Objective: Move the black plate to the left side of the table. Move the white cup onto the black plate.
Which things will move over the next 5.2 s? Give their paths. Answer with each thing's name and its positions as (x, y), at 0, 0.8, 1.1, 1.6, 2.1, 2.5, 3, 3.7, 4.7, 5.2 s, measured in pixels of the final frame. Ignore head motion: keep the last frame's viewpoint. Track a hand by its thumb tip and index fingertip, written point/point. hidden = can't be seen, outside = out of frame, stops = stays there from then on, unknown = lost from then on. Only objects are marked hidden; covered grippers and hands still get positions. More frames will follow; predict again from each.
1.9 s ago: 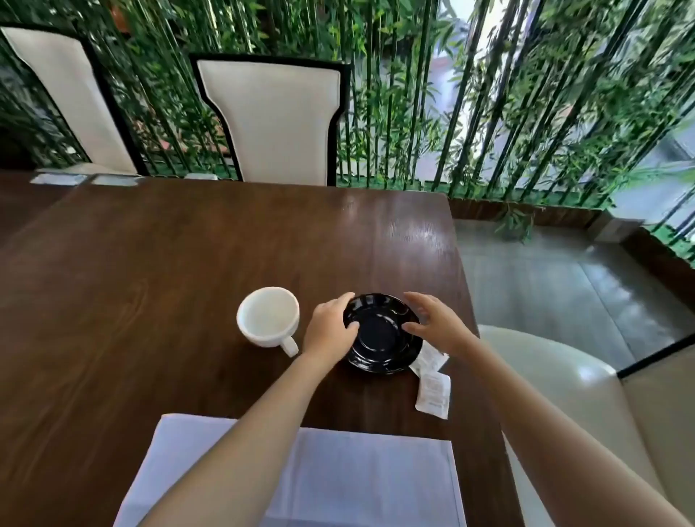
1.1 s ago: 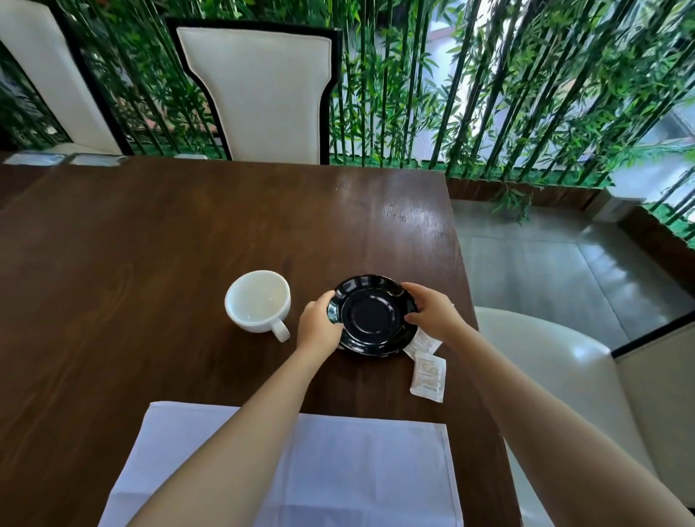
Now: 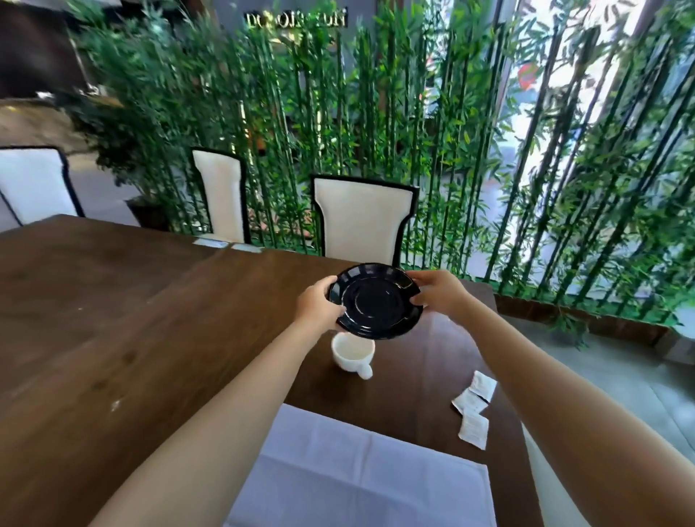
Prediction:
black plate: (375, 300) (120, 403) (70, 500) outside outside outside outside stops
left hand: (342, 310)/(337, 278) (70, 441)/(59, 396) outside outside outside outside outside (206, 450)/(191, 425) (348, 373)/(332, 331) (353, 368)/(344, 336)
right hand: (420, 304)/(402, 277) (180, 387)/(155, 362) (137, 464)/(111, 437) outside/(120, 499) outside outside outside/(150, 518) (311, 440)/(310, 425) (357, 377)/(379, 342) (360, 374)/(370, 341)

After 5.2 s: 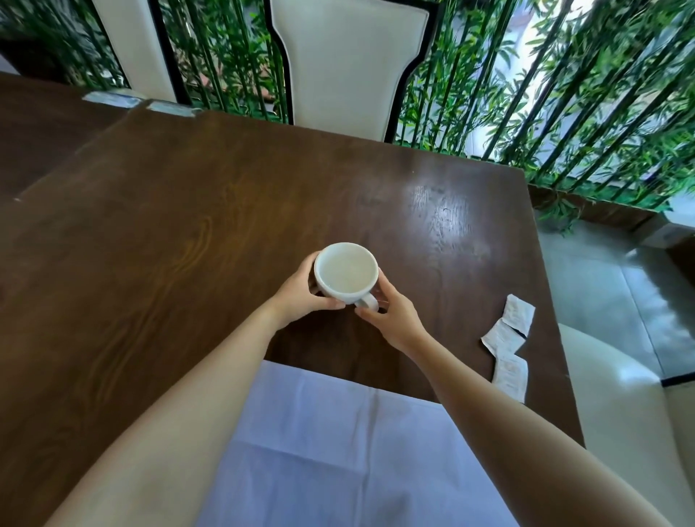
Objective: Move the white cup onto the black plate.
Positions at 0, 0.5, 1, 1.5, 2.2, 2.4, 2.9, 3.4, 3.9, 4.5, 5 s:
white cup: (346, 273) (343, 289) (333, 299) (220, 344) outside outside outside outside outside outside outside
left hand: (347, 303)/(331, 252) (347, 323)/(322, 272) (343, 341)/(307, 278) (250, 389)/(177, 293) outside outside outside outside outside outside outside
right hand: (356, 309)/(370, 261) (363, 321)/(362, 308) (360, 334)/(368, 340) (283, 367)/(288, 401) outside outside outside outside outside outside outside

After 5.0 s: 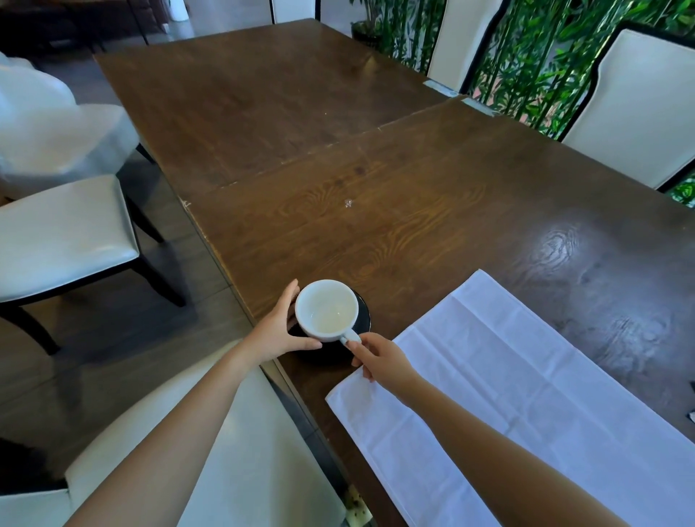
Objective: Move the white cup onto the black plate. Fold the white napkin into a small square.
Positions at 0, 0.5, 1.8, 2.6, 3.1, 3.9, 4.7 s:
white napkin: (497, 411) (497, 411) (507, 430) (528, 421) (542, 403) (525, 393) (512, 400)
left hand: (325, 345)/(298, 279) (377, 306)/(368, 250) (476, 467)/(479, 412) (486, 444)/(492, 453) (519, 334)/(509, 333) (505, 285)/(512, 291) (525, 348)/(526, 317)
right hand: (348, 338)/(346, 344) (401, 346)/(402, 337) outside outside outside (678, 393)/(672, 385) (585, 397)/(610, 377)

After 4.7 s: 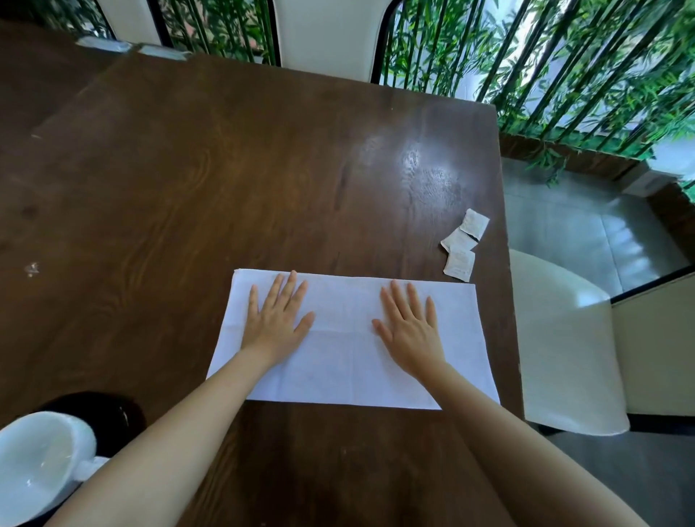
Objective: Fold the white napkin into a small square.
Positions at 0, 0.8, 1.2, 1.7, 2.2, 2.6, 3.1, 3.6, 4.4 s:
white napkin: (350, 339) (356, 341) (350, 341) (350, 342) (352, 347) (354, 347) (352, 320) (359, 344) (342, 323)
left hand: (311, 311)/(301, 277) (329, 311)/(321, 277) (335, 346)/(329, 310) (259, 367)/(244, 323) (219, 416)/(233, 385) (221, 384)/(219, 396) (195, 296)/(205, 298) (182, 257)/(188, 267) (207, 296)/(212, 301)
right hand: (375, 318)/(385, 285) (447, 310)/(466, 287) (365, 346)/(372, 311) (439, 347)/(450, 315) (421, 406)/(423, 365) (435, 407)/(430, 376) (483, 327)/(477, 346) (499, 292)/(540, 313) (449, 325)/(441, 317)

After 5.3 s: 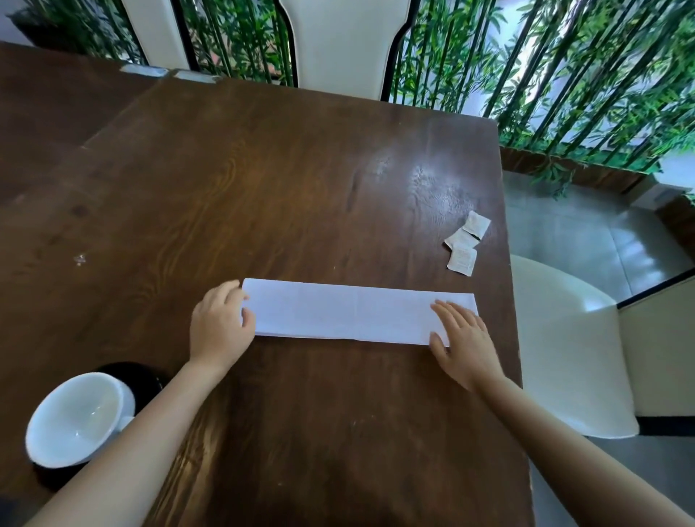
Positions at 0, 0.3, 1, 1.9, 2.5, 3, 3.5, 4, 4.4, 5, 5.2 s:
white napkin: (356, 313) (360, 314) (356, 315) (358, 314) (383, 221) (400, 176) (361, 221) (324, 321) (327, 323) (322, 284) (321, 287)
left hand: (240, 309)/(242, 300) (302, 286)/(296, 261) (297, 300)/(271, 277) (357, 332)/(346, 299) (372, 245)/(361, 210) (378, 232)/(372, 228) (331, 247)/(335, 235) (275, 306)/(310, 277) (288, 290)/(314, 301) (293, 242)/(296, 235) (291, 242)/(294, 236)
right hand: (430, 331)/(432, 304) (329, 304)/(333, 276) (423, 313)/(434, 287) (463, 303)/(461, 305) (410, 123)/(417, 130) outside (383, 199)/(367, 195) (348, 394)/(334, 383) (317, 344)/(311, 338) (322, 226)/(317, 213) (335, 228)/(332, 218)

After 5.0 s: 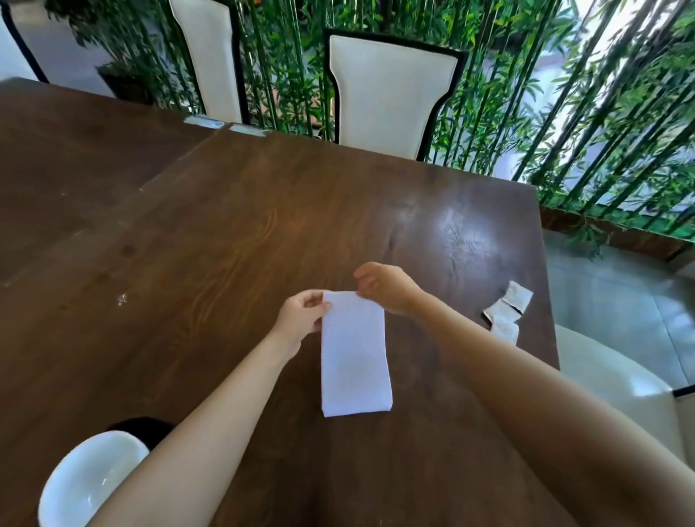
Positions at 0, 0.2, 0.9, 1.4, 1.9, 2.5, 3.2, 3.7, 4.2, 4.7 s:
white napkin: (355, 352) (353, 352) (356, 343) (354, 338) (364, 395) (361, 450) (355, 401) stops
left hand: (329, 305)/(333, 298) (326, 302)/(329, 295) (337, 284)/(342, 277) (329, 277)/(333, 271) (333, 457)/(339, 425) outside (329, 422)/(332, 413) (347, 454)/(342, 420) (348, 458)/(338, 419) (362, 461)/(355, 416)
right hand: (360, 291)/(356, 277) (371, 291)/(369, 280) (371, 287)/(369, 293) (372, 280)/(372, 286) (410, 452)/(411, 447) outside (385, 419)/(383, 410) (369, 448)/(368, 416) (360, 458)/(369, 417) (387, 417)/(377, 399)

